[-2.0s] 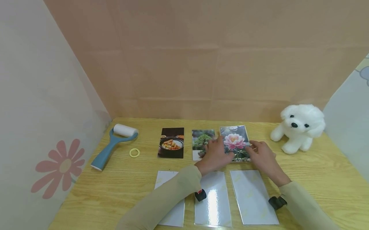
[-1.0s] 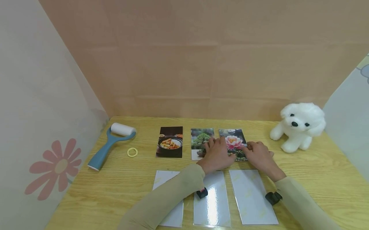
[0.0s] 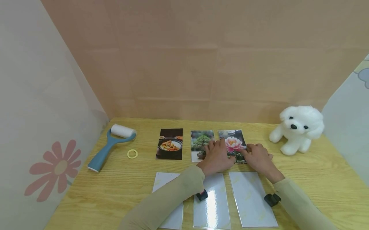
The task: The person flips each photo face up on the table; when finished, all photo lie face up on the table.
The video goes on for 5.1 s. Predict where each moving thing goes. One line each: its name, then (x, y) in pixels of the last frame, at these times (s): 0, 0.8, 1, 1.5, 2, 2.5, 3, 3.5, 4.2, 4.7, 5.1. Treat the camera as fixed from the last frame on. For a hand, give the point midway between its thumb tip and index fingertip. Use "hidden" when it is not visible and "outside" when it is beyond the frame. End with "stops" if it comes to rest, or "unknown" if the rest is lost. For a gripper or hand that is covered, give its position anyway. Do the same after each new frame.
left hand: (234, 152) (223, 152) (219, 152) (209, 158) (190, 169) (177, 181) (172, 191) (164, 197) (160, 207) (159, 214) (160, 214)
right hand: (249, 149) (250, 147) (247, 148) (243, 156) (241, 163) (232, 171) (225, 177) (209, 191) (189, 210) (185, 213) (184, 213)

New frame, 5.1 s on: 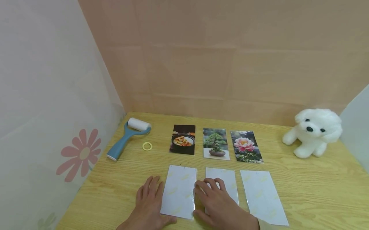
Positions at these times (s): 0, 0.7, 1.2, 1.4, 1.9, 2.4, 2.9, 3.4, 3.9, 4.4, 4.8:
taco photo: (179, 190) (179, 190) (183, 187) (187, 186) (192, 187) (194, 186) (194, 183) (193, 177) (187, 177) (182, 178) (180, 180)
left hand: (172, 204) (173, 192) (175, 180) (179, 180) (188, 186) (191, 186) (187, 182) (178, 177) (174, 176) stops
right hand: (196, 204) (196, 204) (193, 197) (194, 194) (196, 188) (200, 183) (205, 176) (207, 174) (206, 179) (199, 182) (196, 186)

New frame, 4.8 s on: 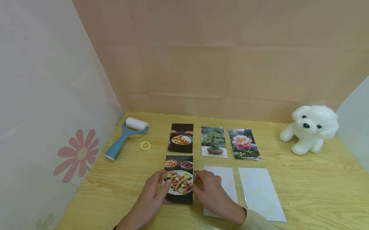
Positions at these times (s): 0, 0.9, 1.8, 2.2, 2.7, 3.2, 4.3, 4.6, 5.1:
left hand: (172, 177) (171, 177) (171, 177) (177, 177) (194, 187) (211, 195) (214, 201) (214, 202) (215, 199)
right hand: (194, 184) (193, 186) (193, 184) (197, 179) (210, 185) (229, 190) (236, 203) stops

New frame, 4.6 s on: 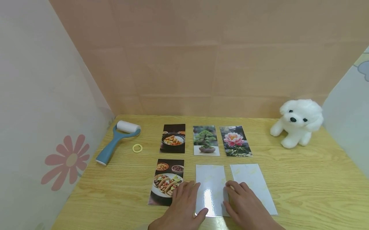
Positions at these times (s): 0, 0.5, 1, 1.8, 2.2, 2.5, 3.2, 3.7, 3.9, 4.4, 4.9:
purple wisteria photo: (212, 189) (211, 189) (213, 188) (221, 186) (221, 185) (219, 183) (218, 177) (216, 174) (214, 176) (211, 179) (211, 182)
left hand: (207, 200) (207, 197) (200, 182) (217, 186) (219, 186) (219, 184) (205, 174) (198, 174) (198, 175) (201, 180) (202, 181)
right hand: (228, 199) (228, 200) (226, 197) (223, 185) (220, 182) (222, 178) (233, 172) (234, 176) (233, 179) (230, 183) (228, 186)

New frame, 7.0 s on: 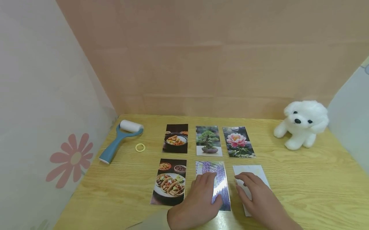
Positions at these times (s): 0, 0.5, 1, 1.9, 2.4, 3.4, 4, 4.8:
left hand: (222, 187) (239, 196) (247, 199) (253, 204) (254, 204) (249, 188) (252, 188) (260, 196)
right hand: (239, 185) (256, 192) (269, 195) (266, 199) (266, 199) (263, 195) (263, 189) (259, 186)

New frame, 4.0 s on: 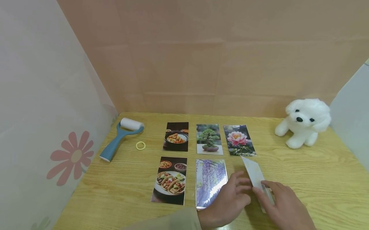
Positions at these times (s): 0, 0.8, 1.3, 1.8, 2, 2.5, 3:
left hand: (252, 187) (260, 195) (259, 191) (252, 184) (248, 180) (250, 186) (254, 192)
right hand: (264, 187) (259, 185) (270, 181) (279, 178) (281, 179) (278, 181) (274, 185)

